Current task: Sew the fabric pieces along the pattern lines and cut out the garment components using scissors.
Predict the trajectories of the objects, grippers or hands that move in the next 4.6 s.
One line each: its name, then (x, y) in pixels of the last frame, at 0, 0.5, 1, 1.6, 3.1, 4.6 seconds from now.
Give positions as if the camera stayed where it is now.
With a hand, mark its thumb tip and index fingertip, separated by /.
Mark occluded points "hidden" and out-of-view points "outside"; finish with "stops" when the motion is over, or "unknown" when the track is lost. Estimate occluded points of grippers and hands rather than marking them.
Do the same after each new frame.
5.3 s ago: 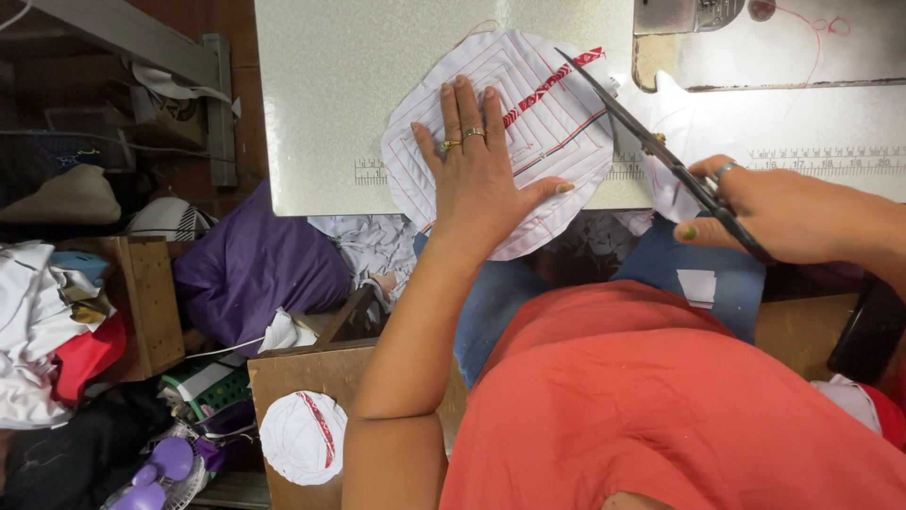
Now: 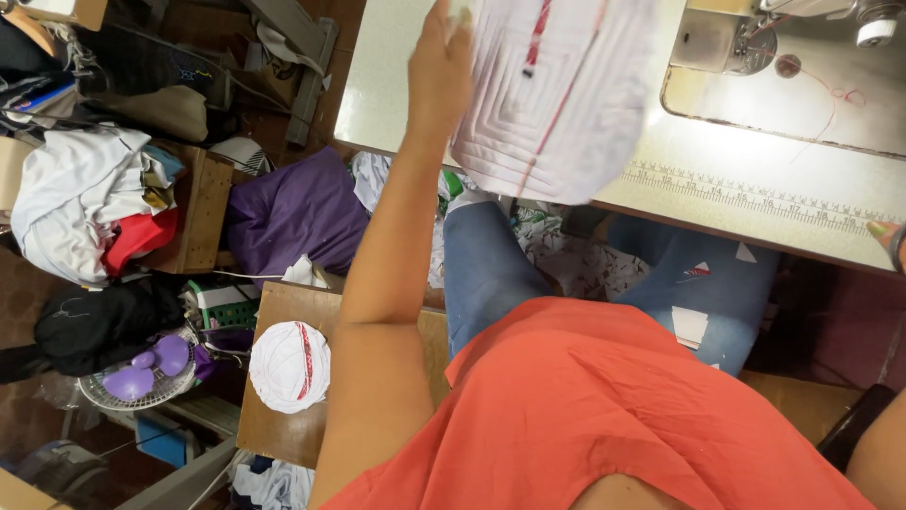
large round white quilted fabric piece: (555, 88) (539, 118) (532, 130) (552, 162) (554, 159) (535, 147)
large black-handled scissors: hidden hidden (865, 220) (671, 242) (682, 214) (686, 238)
left hand: (478, 33)/(448, 13) (569, 172)/(564, 130) (536, 137)/(517, 114) (617, 194)/(565, 113) (605, 214)/(581, 116) (560, 199)/(564, 102)

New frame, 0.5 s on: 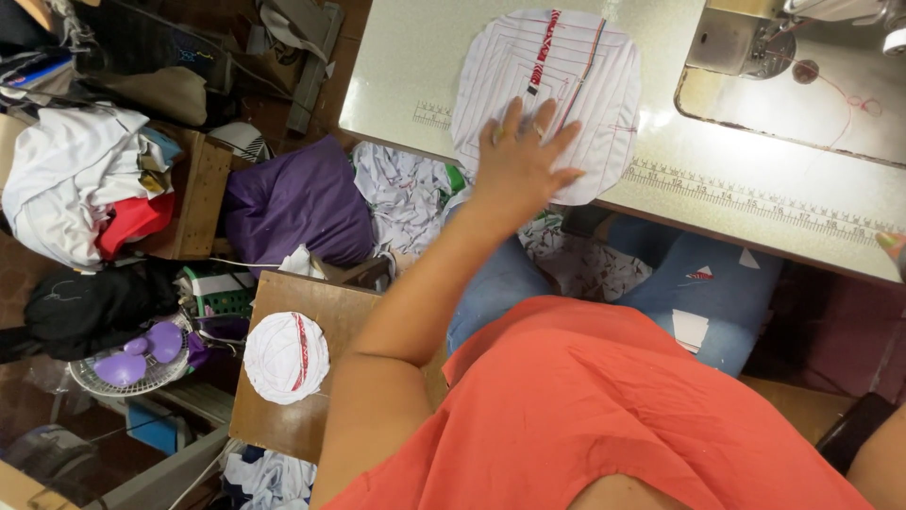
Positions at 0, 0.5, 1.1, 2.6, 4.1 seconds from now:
large round white quilted fabric piece: (546, 105) (538, 117) (557, 151) (559, 148) (541, 135)
large black-handled scissors: hidden (872, 219) (675, 236) (688, 208) (691, 232)
left hand: (575, 162)/(571, 118) (542, 125)/(524, 100) (623, 186)/(573, 100) (610, 206)/(589, 104) (564, 189)/(573, 88)

